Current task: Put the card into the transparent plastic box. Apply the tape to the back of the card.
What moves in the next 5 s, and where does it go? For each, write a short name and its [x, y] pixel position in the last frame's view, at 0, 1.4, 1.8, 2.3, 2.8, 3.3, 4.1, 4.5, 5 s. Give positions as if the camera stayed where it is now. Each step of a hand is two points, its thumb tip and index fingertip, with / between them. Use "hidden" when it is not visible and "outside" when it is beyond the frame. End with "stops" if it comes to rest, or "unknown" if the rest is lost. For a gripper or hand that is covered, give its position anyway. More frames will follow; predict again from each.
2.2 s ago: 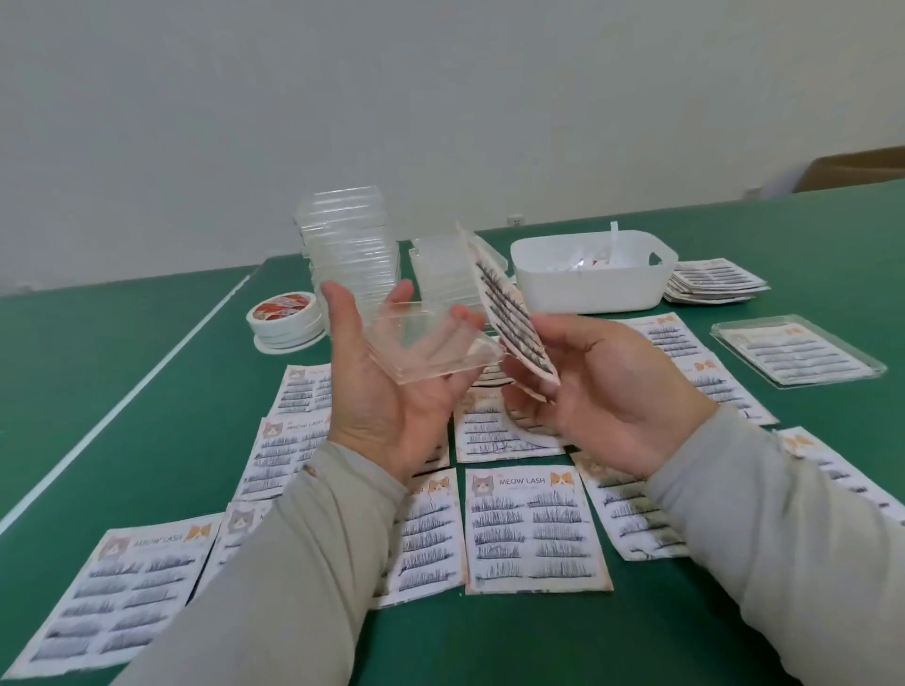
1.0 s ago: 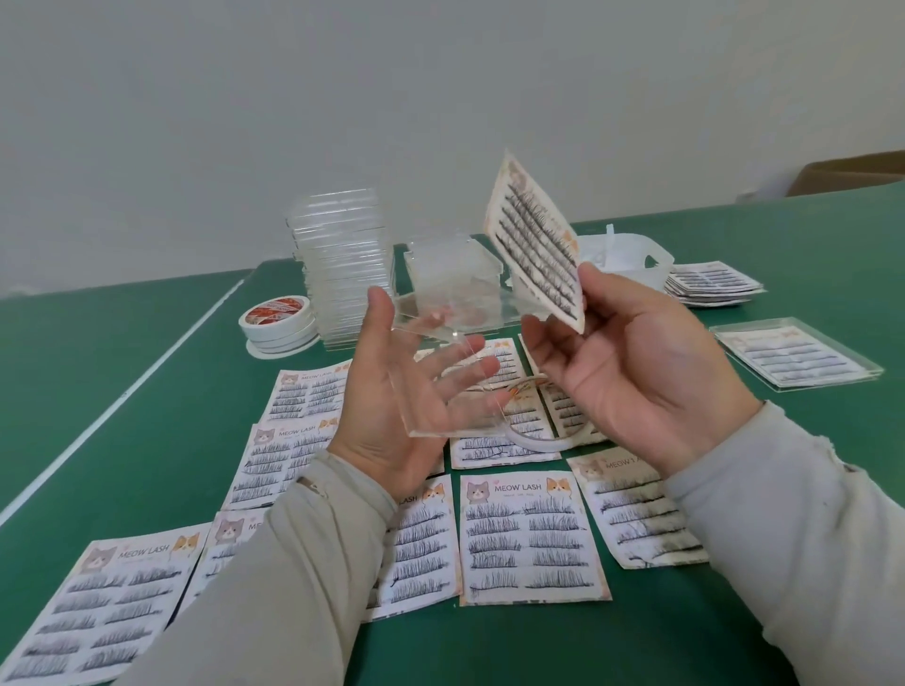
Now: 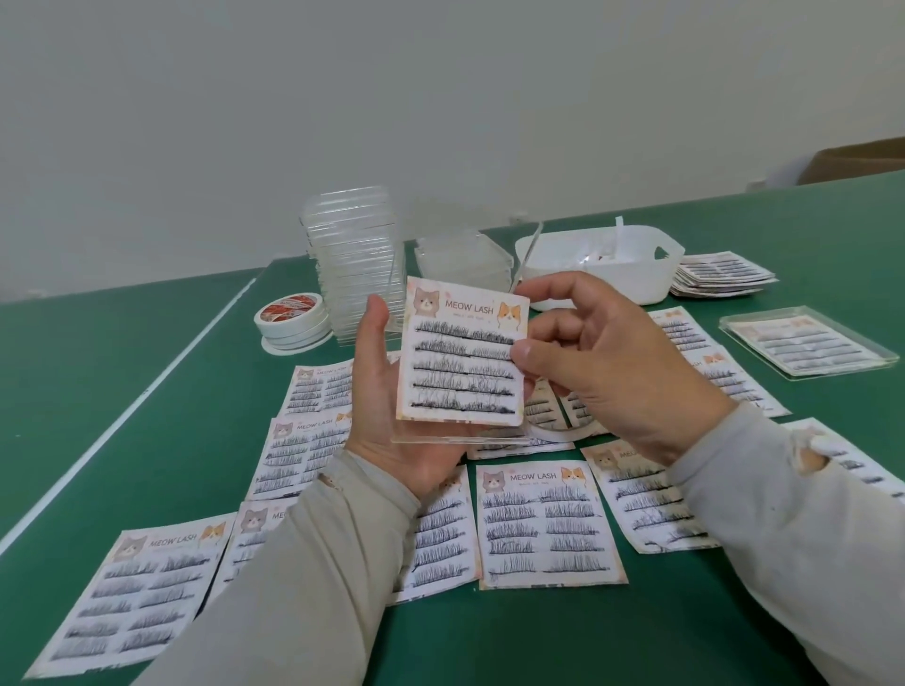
eyelash card with full lash rows: [462, 354] [461, 388] [450, 399] [430, 377] [502, 356] [817, 305] [829, 352] stops
transparent plastic box: [460, 385] [462, 387] [471, 379] [484, 367] [501, 353] [810, 307] [832, 354] stops
white-backed eyelash card: [137, 594] [137, 594] [137, 594] [137, 594] [137, 594] [137, 594] [137, 594] [137, 594] [100, 656]
right hand: [513, 350]/[513, 298] [498, 355]/[492, 320] [459, 411]/[435, 380] [494, 387]/[465, 389] [468, 408]/[477, 358] [765, 340]/[832, 314] [484, 352]/[495, 356] [497, 373]/[509, 387] [499, 375]/[508, 391]

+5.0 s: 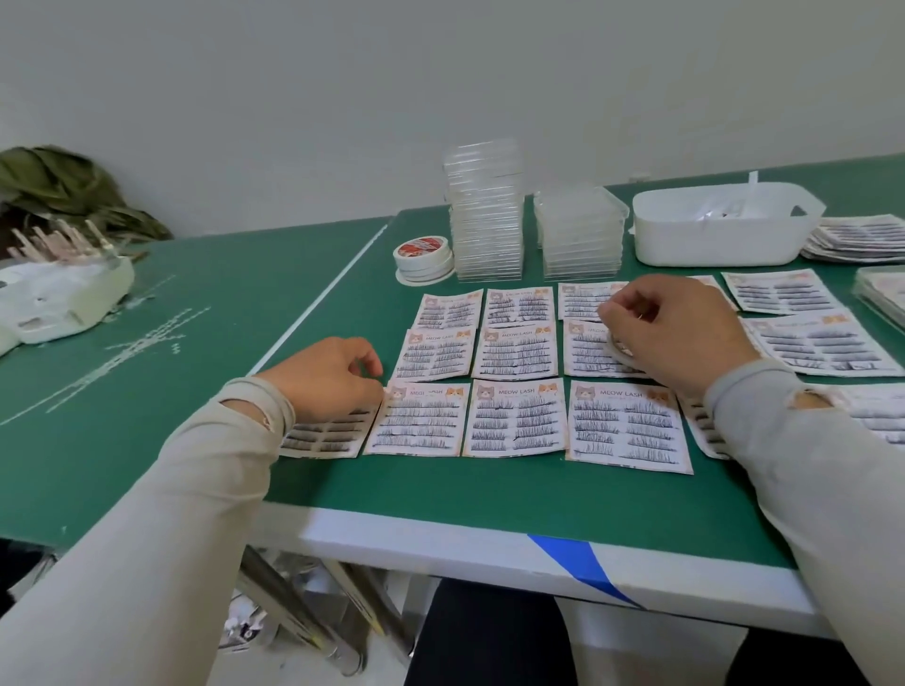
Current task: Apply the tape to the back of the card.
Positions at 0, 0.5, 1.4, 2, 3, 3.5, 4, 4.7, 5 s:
white-backed eyelash card: [328, 427] [318, 425] [620, 277] [545, 249] [588, 273] [590, 255] [583, 260] [573, 254] [576, 254]
thin tape roll: [651, 339] [651, 339] [651, 339] [639, 334] [663, 296] [683, 283] [597, 249] [588, 243] [588, 242]
eyelash card with paired lashes: [663, 393] [663, 393] [663, 393] [663, 393] [663, 393] [663, 393] [663, 393] [683, 333] [705, 315]
left hand: [386, 390]/[381, 381] [365, 376]/[355, 369] [601, 292]/[610, 274] [525, 269]/[527, 243] [554, 296]/[579, 268] [564, 264]/[574, 242] [561, 249]/[571, 250] [547, 246]/[560, 246] [548, 245]/[560, 245]
right hand: [601, 304]/[608, 320] [601, 305]/[604, 317] [641, 260]/[643, 287] [637, 350]/[640, 345] [685, 255]/[668, 247] [699, 238]/[690, 228] [672, 280]/[683, 279] [716, 306]/[715, 312] [743, 322]/[750, 305]

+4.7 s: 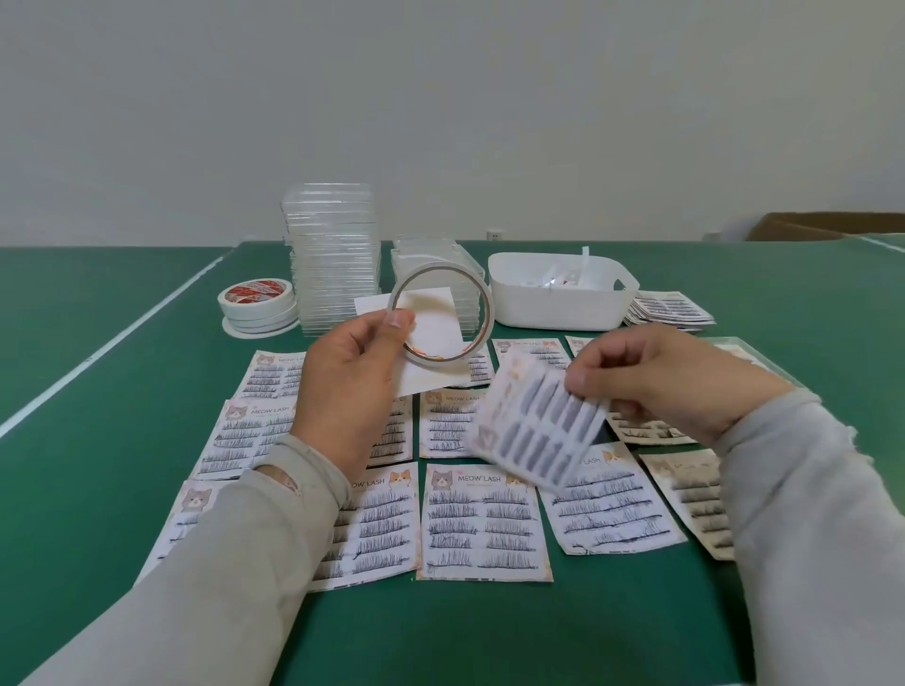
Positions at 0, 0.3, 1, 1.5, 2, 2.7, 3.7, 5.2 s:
white-backed eyelash card: [417, 339] [417, 340] [440, 358] [465, 380] [474, 395] [483, 403] stops
thin tape roll: [440, 314] [439, 314] [466, 333] [500, 369] [527, 426] [532, 430] stops
eyelash card with paired lashes: [537, 421] [556, 396] [557, 436] stops
left hand: [398, 311]/[412, 312] [398, 309]/[412, 312] [427, 324]/[439, 327] [462, 350]/[473, 358] [461, 389]/[462, 319] [465, 373]/[472, 333] [464, 370]/[475, 337] [458, 359]/[476, 345]
right hand: [565, 383]/[565, 390] [587, 393]/[591, 375] [581, 306]/[578, 319] [523, 322]/[507, 324] [497, 363]/[499, 375] [486, 361]/[493, 379] [491, 359]/[500, 381] [481, 357]/[502, 383]

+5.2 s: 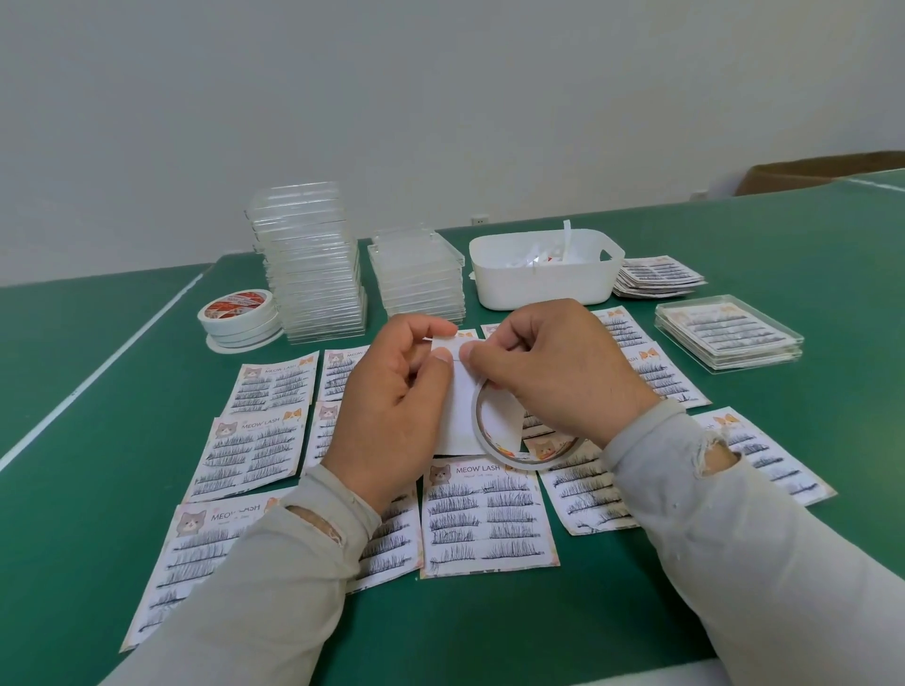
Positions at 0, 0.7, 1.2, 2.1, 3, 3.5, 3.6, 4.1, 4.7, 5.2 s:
white-backed eyelash card: [472, 396] [461, 377] [458, 372] [462, 375] [464, 398] [465, 392] [465, 392] [460, 391] [447, 385] [474, 333]
thin tape roll: [527, 419] [549, 425] [561, 419] [563, 405] [532, 404] [530, 402] [530, 404] [547, 425] [556, 409] [545, 409]
left hand: [441, 349]/[457, 333] [448, 330]/[474, 332] [426, 323]/[453, 326] [436, 321]/[461, 323] [469, 359]/[462, 354] [468, 348]/[473, 341] [469, 349]/[474, 331] [469, 353]/[470, 357] [442, 331]/[455, 330] [427, 348]/[434, 338]
right hand: [465, 344]/[490, 369] [476, 345]/[480, 367] [484, 347]/[505, 367] [491, 334]/[530, 361] [472, 363]/[480, 372] [470, 354]/[492, 363] [467, 355]/[489, 369] [466, 358]/[488, 378] [498, 346]/[511, 355] [503, 332]/[518, 352]

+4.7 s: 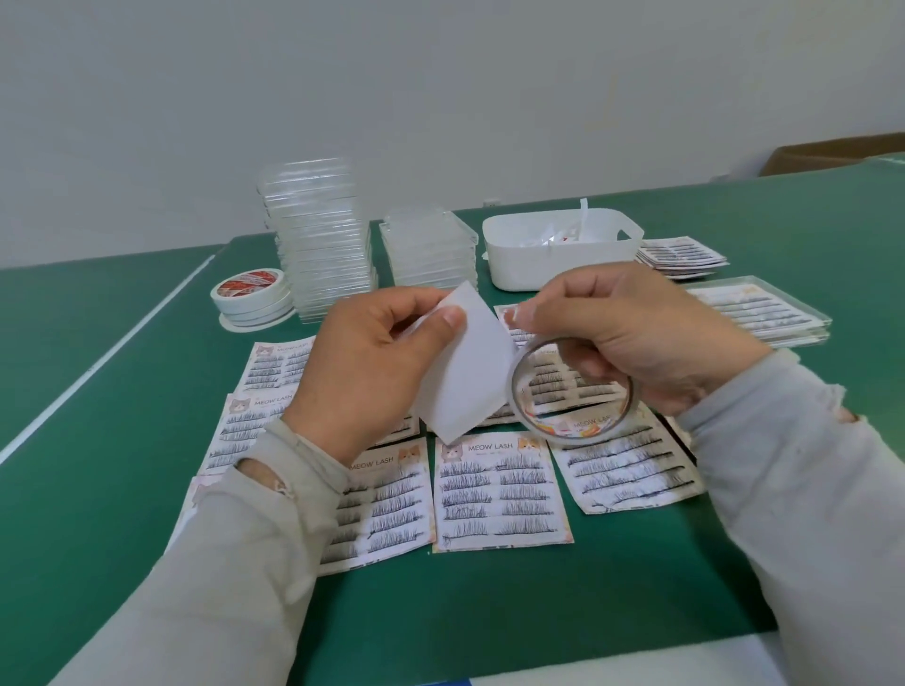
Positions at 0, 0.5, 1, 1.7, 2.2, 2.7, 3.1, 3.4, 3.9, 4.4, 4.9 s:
white-backed eyelash card: [461, 362] [489, 310] [461, 302] [480, 319] [463, 300] [481, 304] [491, 303] [500, 310] [510, 311] stops
thin tape roll: [573, 388] [561, 389] [547, 403] [554, 415] [583, 404] [591, 411] [596, 417] [604, 417] [602, 428] stops
left hand: [456, 307]/[470, 305] [440, 325]/[448, 314] [432, 319]/[462, 297] [474, 320]/[480, 337] [461, 337]/[457, 282] [492, 358]/[480, 303] [497, 358]/[470, 304] [488, 369]/[482, 304] [492, 372]/[495, 300] [496, 376]/[499, 303] [483, 349]/[495, 303]
right hand: [513, 322]/[527, 331] [519, 309]/[534, 329] [524, 309]/[508, 348] [496, 349]/[495, 330] [511, 322]/[518, 351] [506, 341]/[516, 369] [519, 345]/[522, 371] [526, 343]/[528, 367] [506, 356]/[519, 387] stops

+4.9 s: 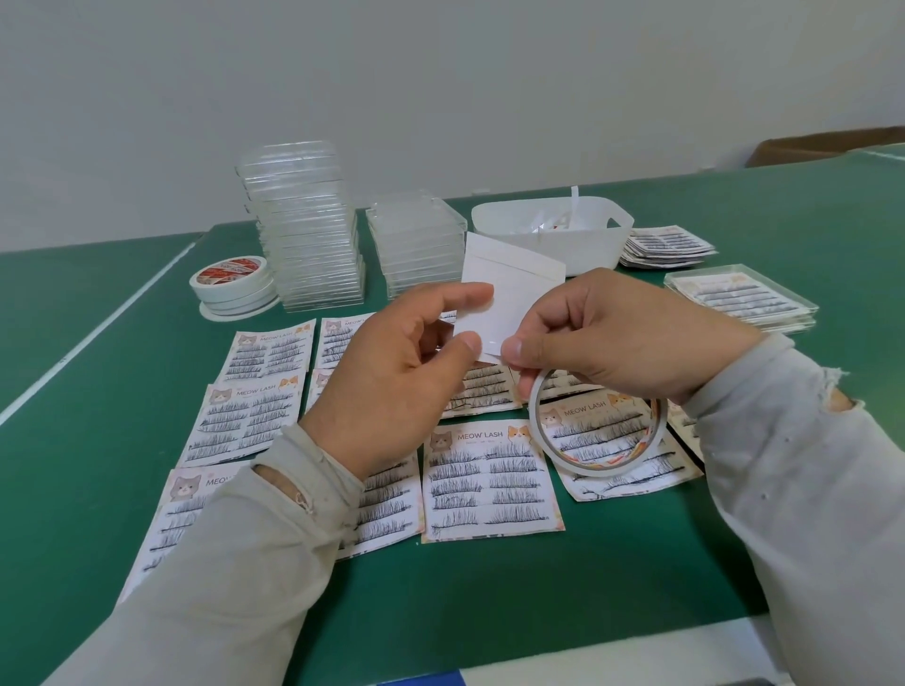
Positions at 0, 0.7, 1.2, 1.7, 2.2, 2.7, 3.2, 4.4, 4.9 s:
white-backed eyelash card: [508, 297] [510, 296] [500, 297] [472, 266] [459, 264] [471, 269] [462, 266] [413, 242] [448, 265]
thin tape roll: [597, 413] [596, 406] [585, 403] [577, 393] [587, 375] [594, 383] [568, 382] [549, 386] [533, 347]
left hand: [473, 335]/[484, 287] [467, 334]/[495, 286] [497, 348]/[529, 311] [472, 319]/[499, 272] [447, 314]/[481, 273] [455, 316]/[488, 271] [427, 308]/[439, 273] [445, 301]/[447, 271] [486, 313]/[502, 312]
right hand: [497, 344]/[514, 373] [496, 342]/[533, 368] [490, 350]/[522, 368] [480, 330]/[506, 345] [497, 316]/[536, 344] [505, 311]/[560, 346] [502, 320]/[521, 332] [497, 296]/[498, 326] [543, 290]/[509, 268]

